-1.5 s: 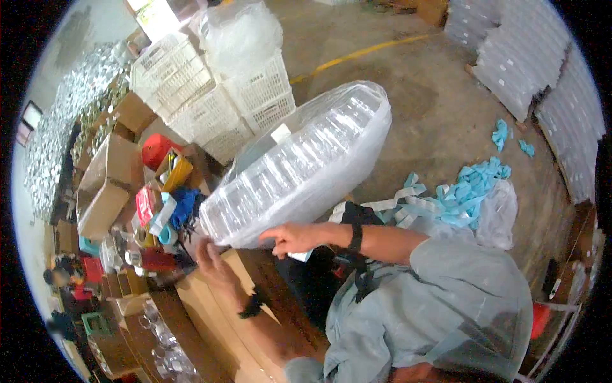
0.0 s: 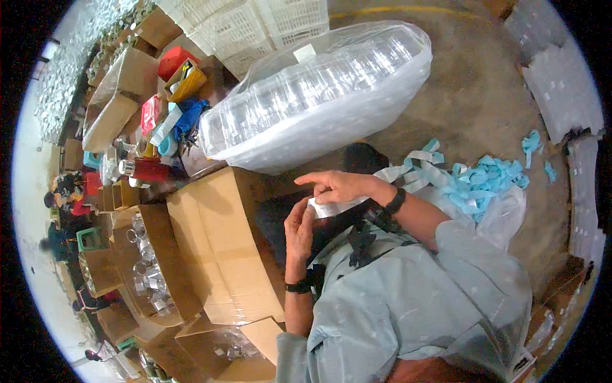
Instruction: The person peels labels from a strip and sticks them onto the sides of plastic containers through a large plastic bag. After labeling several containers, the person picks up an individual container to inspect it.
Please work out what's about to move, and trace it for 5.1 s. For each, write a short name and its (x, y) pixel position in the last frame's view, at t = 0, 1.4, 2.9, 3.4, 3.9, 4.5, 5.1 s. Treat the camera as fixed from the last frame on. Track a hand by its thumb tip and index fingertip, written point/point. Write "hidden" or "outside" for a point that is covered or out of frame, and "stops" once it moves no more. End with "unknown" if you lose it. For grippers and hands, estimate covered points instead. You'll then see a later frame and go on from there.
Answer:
long label strip with blue backing: (333, 207) (343, 198) (333, 202) (346, 182) (349, 183) (341, 187) (317, 201)
white label: (319, 208) (211, 120) stops
white label: hidden hidden (316, 204) (214, 141) (224, 111) (229, 113) (229, 113)
left hand: (312, 205)/(313, 196) (215, 122)/(194, 109) (310, 200)/(311, 190) (208, 135)/(198, 119) (224, 110)/(214, 92) (322, 179)/(310, 162) (304, 201)/(290, 186)
right hand: (318, 200)/(298, 181) (336, 191)/(318, 171) (323, 194)/(302, 175) (341, 171)/(324, 148) (345, 173)/(328, 152) (331, 178)/(311, 155) (320, 195)/(303, 172)

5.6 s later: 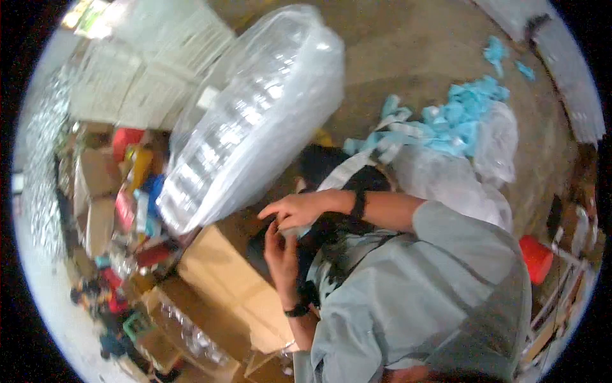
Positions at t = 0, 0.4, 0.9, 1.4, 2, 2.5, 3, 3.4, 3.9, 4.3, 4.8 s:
long label strip with blue backing: (304, 229) (298, 229) (285, 205) (302, 215) (303, 215) (294, 229) (291, 221) (303, 217) (308, 207) (317, 184) (324, 187)
white label: hidden (288, 227) (222, 235) (174, 183) (182, 175) (188, 170) stops
white label: hidden hidden hidden hidden hidden (288, 230) (277, 228) (294, 218) (294, 212) (213, 205) (188, 157)
left hand: (291, 230)/(279, 220) (286, 228)/(275, 220) (212, 242)/(202, 228) (165, 187)/(156, 168) (203, 167)/(185, 157) (276, 228)/(261, 213) (266, 232)/(253, 221) (289, 218)/(282, 207) (279, 213)/(275, 202) (200, 206)/(187, 194) (183, 159)/(170, 140)
right hand: (281, 227)/(260, 214) (280, 226)/(262, 213) (285, 197)/(269, 183) (291, 212)/(275, 201) (291, 210)/(275, 199) (276, 223)/(258, 209) (289, 213)/(270, 198) (289, 213)/(268, 199) (295, 202)/(274, 186) (307, 176)/(286, 157) (310, 180)/(291, 162)

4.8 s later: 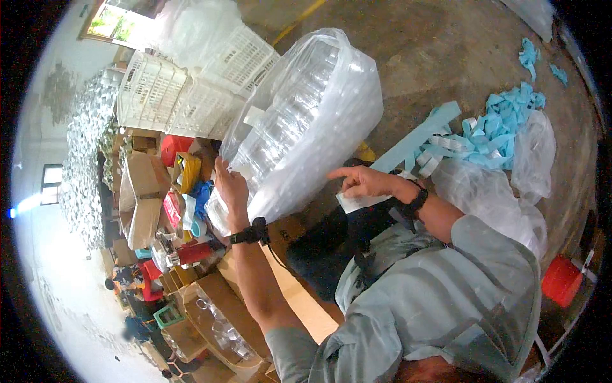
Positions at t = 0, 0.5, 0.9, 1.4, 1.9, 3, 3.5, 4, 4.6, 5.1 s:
long label strip with blue backing: (359, 201) (354, 206) (336, 222) (330, 223) (342, 223) (365, 185) (368, 187) (350, 204) (338, 229) (341, 215)
white label: (235, 169) (243, 164) (250, 160) stops
white label: hidden hidden (329, 219) (320, 224) (334, 221) (254, 151) (261, 144) (269, 135) stops
white label: hidden hidden hidden hidden hidden hidden hidden hidden (329, 231) (330, 217)
left hand: (231, 170)/(219, 153) (260, 152)/(240, 141) (322, 220)/(311, 206) (306, 232)/(293, 222) (325, 222)/(323, 211) (244, 145)/(234, 125) (269, 120)/(255, 109) (317, 203)/(308, 186) (320, 232)/(313, 215) (315, 221)/(301, 210)
right hand: (346, 195)/(330, 177) (343, 200)/(325, 182) (326, 215)/(306, 198) (333, 219)/(313, 201) (332, 219)/(313, 201) (358, 176)/(342, 155) (359, 180)/(342, 158) (337, 200)/(316, 179) (324, 226)/(304, 207) (331, 212)/(312, 194)

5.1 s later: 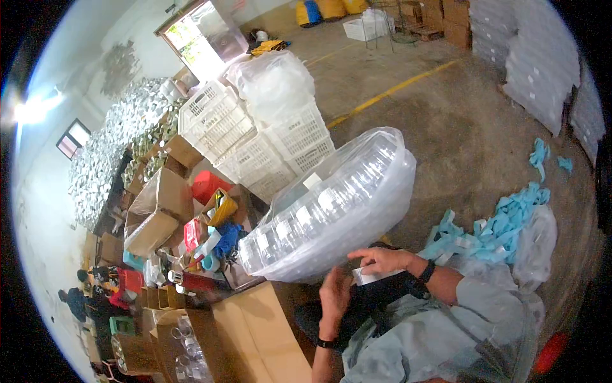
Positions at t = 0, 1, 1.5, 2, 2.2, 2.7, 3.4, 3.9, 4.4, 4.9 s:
long label strip with blue backing: (371, 276) (389, 254) (404, 255) (405, 256) (403, 255) (377, 273) (375, 275) (381, 268) (410, 242) (419, 243)
white label: (361, 277) (335, 216) (327, 186) (341, 183) (346, 181) stops
white label: hidden hidden hidden hidden hidden (369, 271) (366, 273) (369, 268) (354, 190) (348, 165)
left hand: (349, 276)/(339, 265) (327, 213)/(326, 197) (323, 184)/(324, 168) (353, 174)/(340, 161) (374, 194)/(365, 179) (363, 270)/(356, 258) (360, 277)/(352, 267) (367, 265)/(367, 257) (348, 188)/(345, 170) (350, 166)/(347, 151)
right hand: (364, 271)/(350, 255) (387, 246)/(377, 229) (397, 246)/(388, 229) (397, 248)/(387, 231) (395, 246)/(386, 229) (368, 267)/(353, 249) (367, 270)/(351, 253) (380, 261)/(364, 244) (406, 234)/(397, 215) (416, 235)/(409, 216)

